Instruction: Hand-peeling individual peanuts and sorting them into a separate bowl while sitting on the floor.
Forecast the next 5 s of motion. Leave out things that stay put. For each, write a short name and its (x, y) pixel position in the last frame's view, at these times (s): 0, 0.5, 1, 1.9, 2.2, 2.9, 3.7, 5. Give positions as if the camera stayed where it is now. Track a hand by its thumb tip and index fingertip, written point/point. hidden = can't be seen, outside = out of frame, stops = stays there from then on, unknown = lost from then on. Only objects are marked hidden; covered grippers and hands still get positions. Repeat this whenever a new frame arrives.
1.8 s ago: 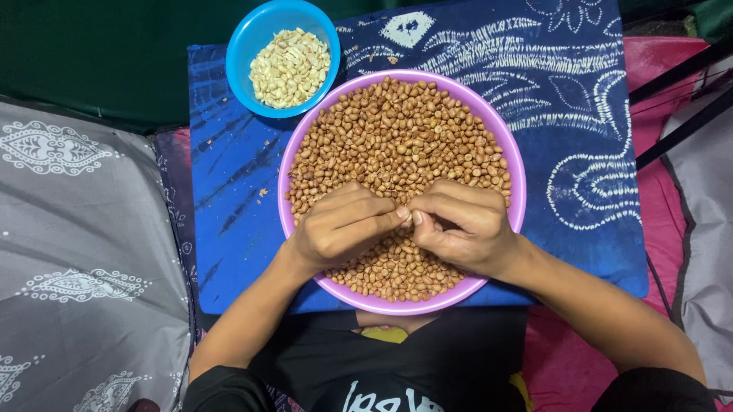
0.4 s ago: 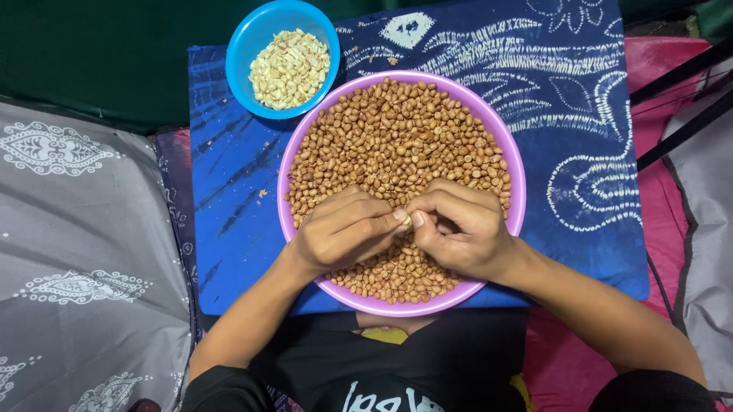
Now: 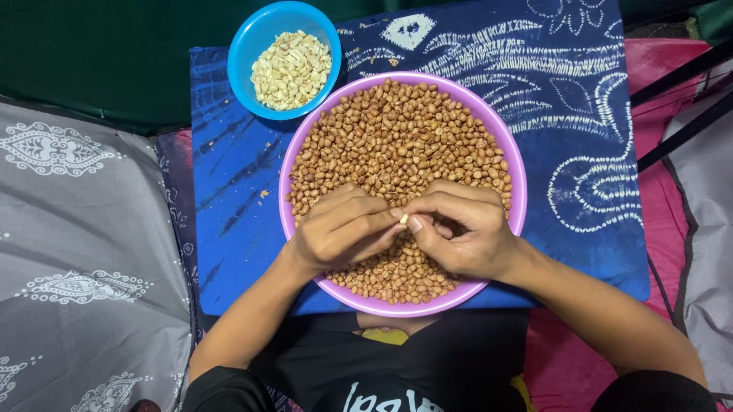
pale peanut kernel: (403, 219) (398, 214) (390, 209) (392, 215) (396, 220) (398, 214) (403, 221) (404, 222)
left hand: (399, 222)/(401, 220) (395, 216)/(395, 212) (387, 212)/(386, 206) (390, 220)/(393, 209) (399, 226)/(401, 208) (399, 217)/(395, 211) (401, 218)/(398, 220) (399, 223)/(397, 225)
right hand: (413, 215)/(398, 216) (411, 210)/(403, 216) (415, 205)/(406, 201) (410, 215)/(399, 216) (410, 221)/(404, 221) stops

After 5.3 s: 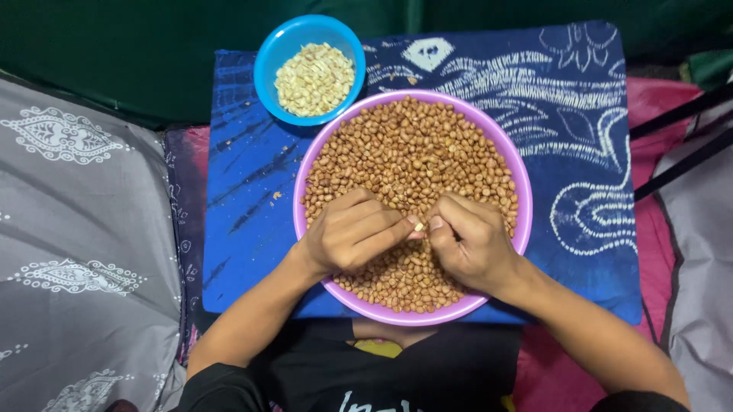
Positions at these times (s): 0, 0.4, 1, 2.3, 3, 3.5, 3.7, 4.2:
left hand: (413, 227)/(408, 228) (399, 232)/(401, 223) (362, 192)/(366, 186) (388, 150)/(354, 132) (379, 141)/(366, 135) (387, 141)/(375, 138) (384, 143)/(378, 138) (376, 173)/(390, 154)
right hand: (430, 214)/(434, 235) (424, 239)/(406, 219) (390, 154)/(385, 158) (403, 166)/(423, 122) (411, 143)/(417, 135) (410, 143)/(411, 130) (407, 143)/(405, 129) (431, 176)/(422, 146)

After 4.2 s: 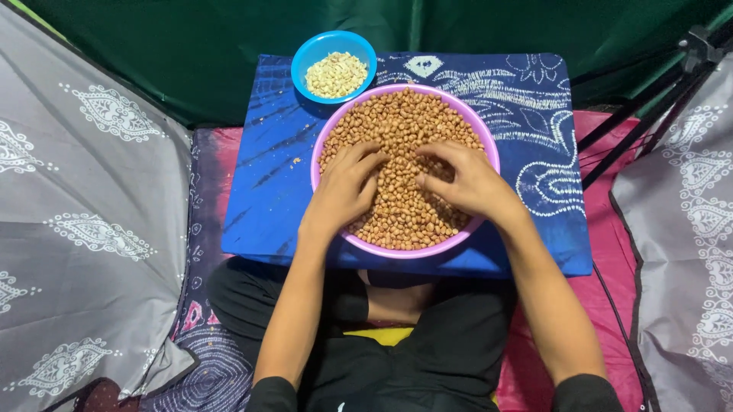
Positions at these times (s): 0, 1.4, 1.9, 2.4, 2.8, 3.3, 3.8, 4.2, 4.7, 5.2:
left hand: (371, 177)/(386, 159) (392, 226)/(404, 183) (394, 231)/(413, 182) (395, 228)/(410, 194) (394, 228)/(410, 196) (394, 225)/(408, 208) (386, 225)/(403, 209) (388, 228)/(405, 211) stops
right hand: (425, 184)/(418, 154) (420, 232)/(413, 199) (435, 256)/(431, 204) (442, 229)/(440, 211) (432, 222)/(431, 217) (442, 213)/(439, 210) (442, 211)/(436, 205) (431, 225)/(425, 214) (425, 233)/(424, 229) (430, 219)/(433, 223)

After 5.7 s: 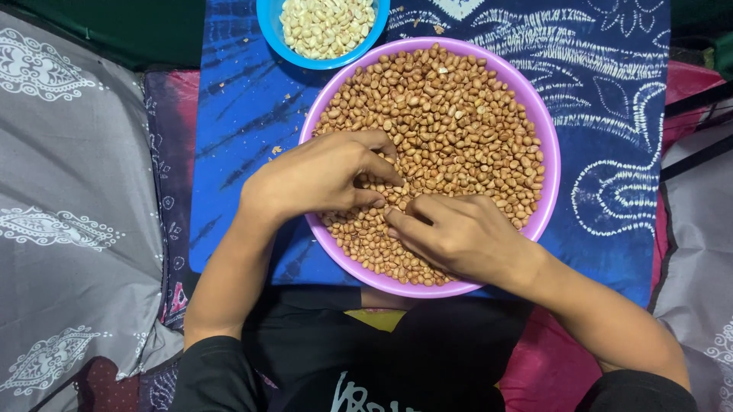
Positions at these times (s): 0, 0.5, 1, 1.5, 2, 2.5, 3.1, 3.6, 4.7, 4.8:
left hand: (375, 199)/(397, 183) (373, 203)/(391, 192) (370, 223)/(389, 196) (379, 220)/(390, 208) (380, 221)/(391, 213) (383, 222)/(385, 214) (384, 221)/(381, 217) (386, 224)/(396, 219) (398, 188)/(403, 174) (398, 183)/(404, 165)
right hand: (401, 227)/(393, 216) (418, 219)/(427, 212) (436, 251)/(437, 221) (434, 221)/(425, 201) (442, 245)/(442, 234) (423, 241)/(435, 241) (436, 224)/(449, 222) (437, 220)/(450, 220) (450, 199)/(439, 184) (456, 185)/(444, 167)

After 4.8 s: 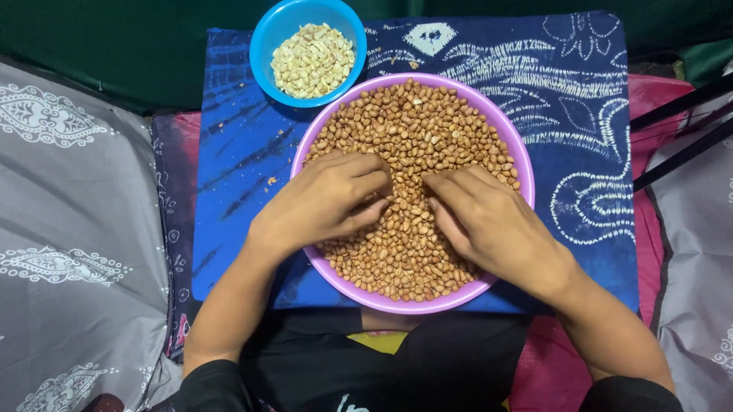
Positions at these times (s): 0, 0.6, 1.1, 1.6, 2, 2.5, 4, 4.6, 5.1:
left hand: (383, 203)/(388, 187) (386, 205)/(388, 191) (399, 204)/(396, 187) (399, 204)/(396, 197) (397, 207)/(402, 198) (403, 199)/(396, 197) (400, 197)/(411, 201) (404, 210)/(401, 213) (406, 205)/(392, 217)
right hand: (437, 203)/(425, 186) (416, 212)/(409, 204) (419, 206)/(410, 200) (422, 205)/(412, 199) (425, 205)/(413, 201) (423, 208)/(411, 206) (422, 198)/(416, 195) (424, 206)/(419, 204) (423, 204)/(415, 202)

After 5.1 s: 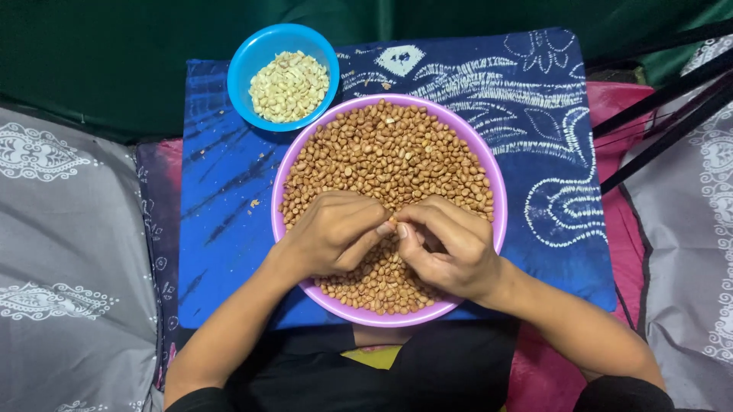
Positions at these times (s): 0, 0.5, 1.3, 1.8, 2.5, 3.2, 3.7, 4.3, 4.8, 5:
right hand: (403, 222)/(396, 220) (400, 217)/(393, 214) (404, 216)/(398, 210) (401, 218)/(396, 211) (404, 223)/(401, 220) (398, 221)/(394, 209) (401, 218)/(391, 213) (420, 209)/(401, 204) (403, 222)/(396, 219) (403, 221)/(396, 220)

